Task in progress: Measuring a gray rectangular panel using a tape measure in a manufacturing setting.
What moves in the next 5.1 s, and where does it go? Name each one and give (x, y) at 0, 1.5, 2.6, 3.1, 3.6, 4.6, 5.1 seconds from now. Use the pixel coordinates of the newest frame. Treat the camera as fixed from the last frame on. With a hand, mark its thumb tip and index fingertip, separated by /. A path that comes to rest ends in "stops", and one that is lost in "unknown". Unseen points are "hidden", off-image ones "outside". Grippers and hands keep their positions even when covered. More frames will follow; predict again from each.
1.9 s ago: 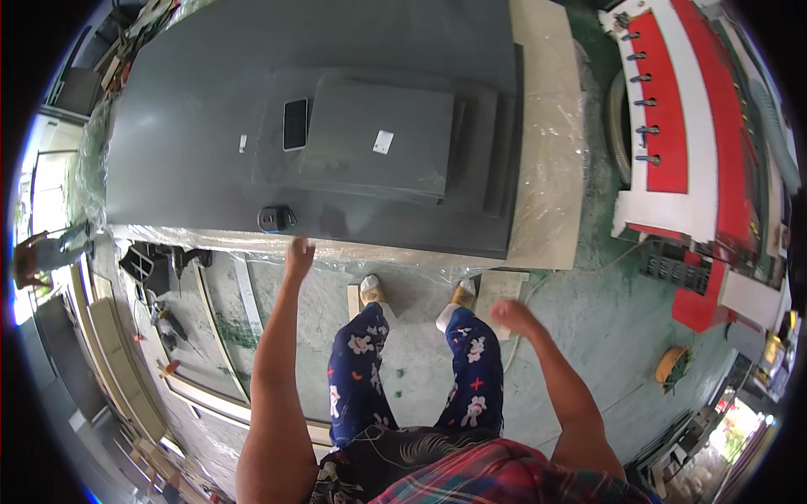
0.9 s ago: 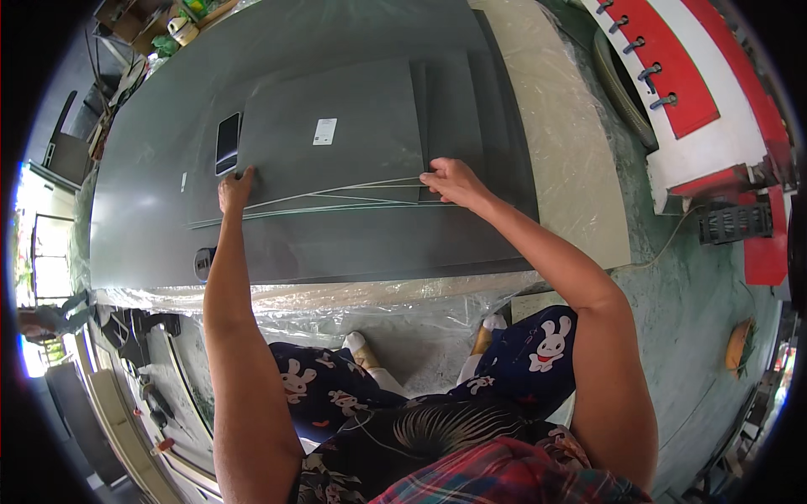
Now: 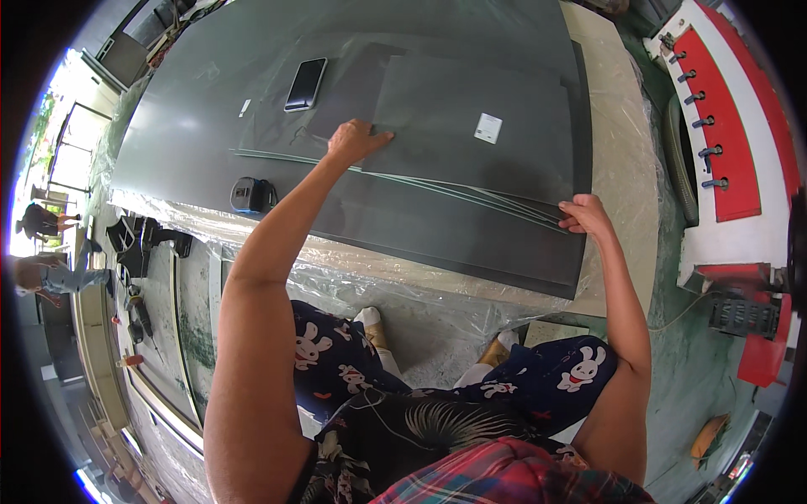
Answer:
black and blue tape measure: (252, 195) (252, 195) (254, 194) (252, 168) (520, 59) (610, 140) (603, 128)
left hand: (391, 138)/(368, 138) (390, 135)/(365, 138) (258, 199)/(233, 183) (271, 178)/(233, 152) (499, 33)/(496, 48) (615, 164)/(576, 113) (604, 120)/(573, 100)
right hand: (560, 203)/(566, 212) (559, 212)/(571, 223) (560, 179)/(566, 170) (553, 168)/(552, 161) (572, 135)/(580, 90) (650, 149)/(647, 151) (639, 143)/(633, 146)

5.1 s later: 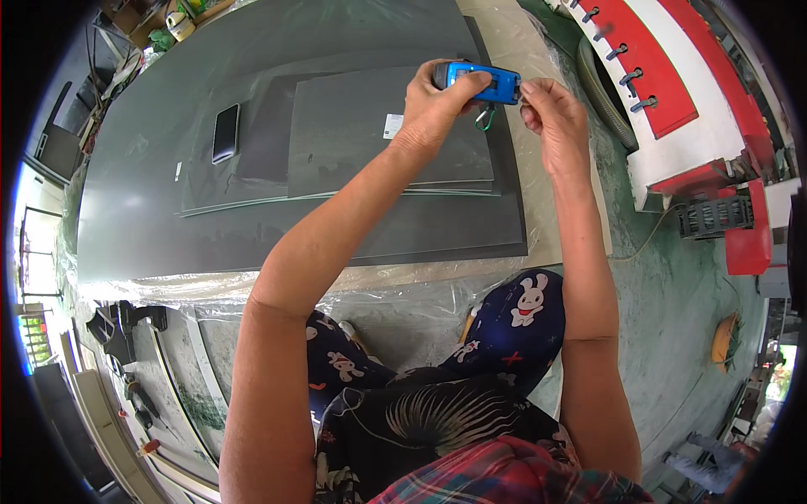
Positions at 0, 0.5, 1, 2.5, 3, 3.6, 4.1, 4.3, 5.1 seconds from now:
black and blue tape measure: (479, 83) (404, 57) (300, 27) (341, 171) (339, 156) (302, 162) (298, 163) (303, 163) (266, 170)
left hand: (483, 76)/(457, 69) (416, 55)/(377, 52) (304, 26)/(269, 20) (339, 137)/(347, 151) (328, 125)/(331, 138) (294, 127)/(295, 144) (286, 139)/(299, 145) (291, 138)/(307, 137) (251, 150)/(263, 154)
right hand: (525, 85)/(523, 90) (635, 95)/(628, 97) (626, 112)/(613, 115) (590, 120)/(583, 108) (572, 116)/(563, 115) (510, 135)/(506, 134) (526, 124)/(516, 128) (530, 124)/(522, 132) (500, 150)/(497, 159)

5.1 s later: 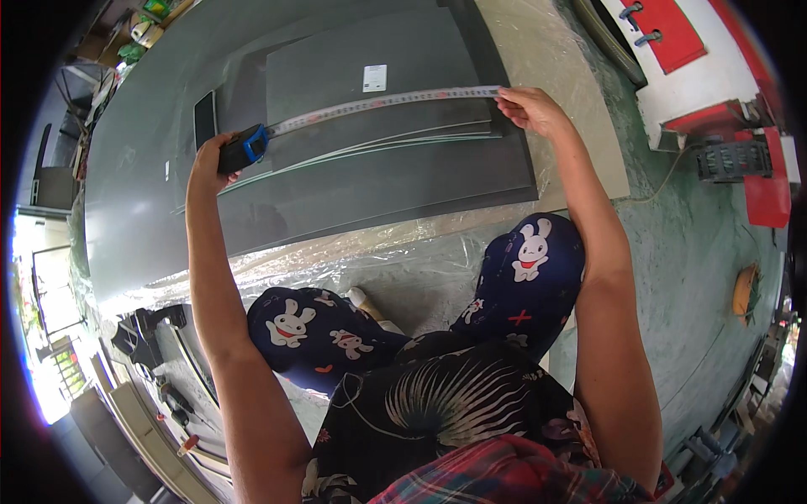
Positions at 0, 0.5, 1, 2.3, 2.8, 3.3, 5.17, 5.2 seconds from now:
black and blue tape measure: (243, 149) (240, 167) (242, 178) (243, 180) (244, 179) (243, 181) (299, 267) (301, 265)
left hand: (228, 132)/(242, 132) (228, 152)/(239, 154) (232, 162)/(239, 170) (229, 167)/(239, 170) (228, 168)/(237, 170) (229, 166)/(236, 171) (284, 277)/(289, 267) (287, 274)/(292, 262)
right hand: (499, 89)/(497, 98) (505, 104)/(506, 112) (502, 108)/(504, 115) (504, 104)/(506, 105) (500, 107)/(502, 112) (498, 109)/(499, 110) (279, 34)/(277, 35) (281, 30)/(279, 31)

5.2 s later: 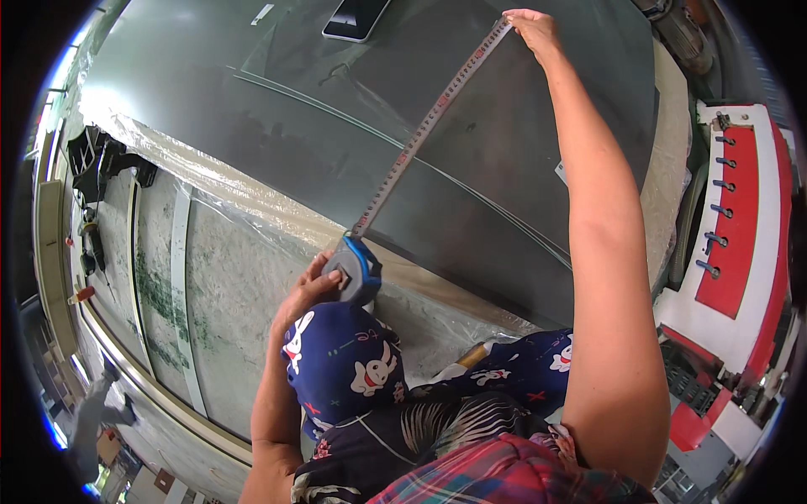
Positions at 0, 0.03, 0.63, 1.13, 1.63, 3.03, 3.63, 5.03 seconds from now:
black and blue tape measure: (353, 271) (358, 271) (374, 282) (374, 284) (369, 282) (350, 90) (457, 18) (448, 19)
left hand: (332, 274)/(336, 258) (340, 274)/(343, 256) (362, 289)/(369, 260) (361, 294)/(370, 263) (357, 292)/(369, 262) (316, 71)/(344, 73) (452, 0)/(455, 14) (446, 1)/(447, 14)
right hand: (501, 15)/(496, 13) (504, 13)/(499, 11) (495, 22)/(490, 20) (489, 22)/(489, 24) (483, 22)/(479, 24) (580, 52)/(569, 51) (633, 137)/(629, 142) (625, 133)/(622, 134)

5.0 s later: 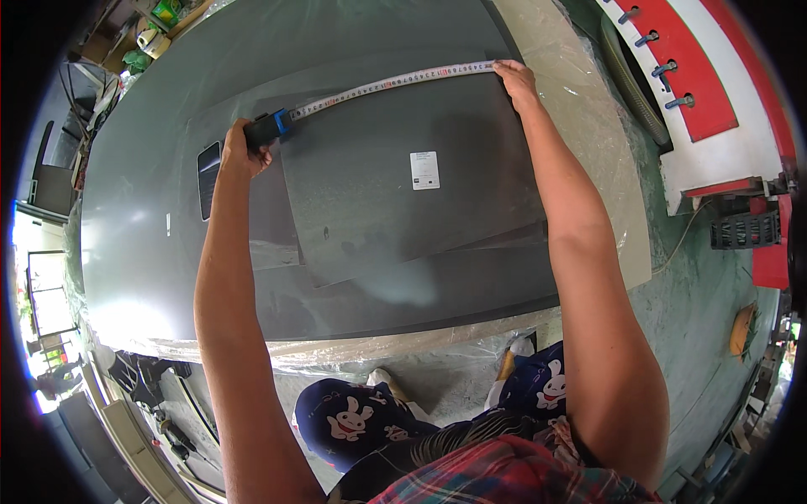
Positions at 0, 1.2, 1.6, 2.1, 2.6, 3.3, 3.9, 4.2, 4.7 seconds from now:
black and blue tape measure: (265, 129) (513, 337) (470, 323) (446, 302) (416, 286) (440, 291) (457, 295) (451, 289) (433, 279)
small gray panel with white label: (411, 170) (411, 170) (411, 170) (411, 170) (407, 154) (415, 177) (435, 191) (437, 187) (437, 182)
left hand: (250, 119)/(262, 125) (506, 353)/(499, 328) (458, 344)/(450, 312) (435, 324)/(423, 284) (406, 309)/(388, 270) (428, 311)/(413, 279) (449, 318)/(436, 284) (444, 308)/(428, 275) (430, 302)/(407, 267)
right hand: (491, 65)/(491, 67) (554, 103)/(549, 104) (548, 110)/(536, 110) (477, 230)/(460, 221) (526, 166)/(541, 163) (542, 229)/(549, 231) (542, 221)/(537, 232) (548, 211)/(539, 217) (551, 201)/(540, 207)

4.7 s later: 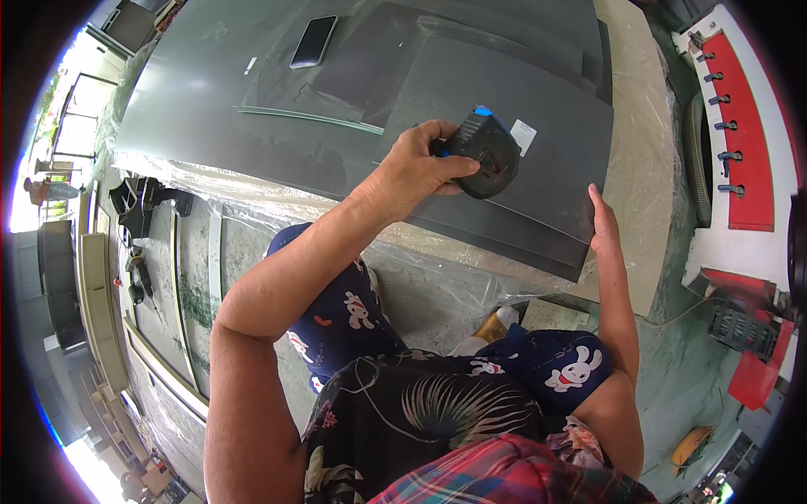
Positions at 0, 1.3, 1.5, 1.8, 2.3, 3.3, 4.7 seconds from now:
black and blue tape measure: (483, 154) (483, 168) (479, 168) (482, 168) (484, 164) (417, 75) (388, 101)
small gray panel with white label: (502, 130) (659, 166) (656, 181) (652, 188) (645, 184) stops
longer gray panel with white label: (376, 66) (376, 66) (376, 66) (376, 66) (376, 66) (376, 66) (475, 119)
left hand: (475, 163)/(463, 142) (472, 170)/(464, 153) (468, 169)/(461, 152) (470, 168)/(463, 153) (471, 166)/(464, 149) (407, 80)/(407, 74) (376, 101)/(376, 100)
right hand: (592, 185)/(579, 190) (666, 233)/(656, 225) (660, 242)/(649, 239) (650, 246)/(639, 239) (623, 231)/(617, 232) (605, 171)/(601, 167) (592, 131)/(587, 137)

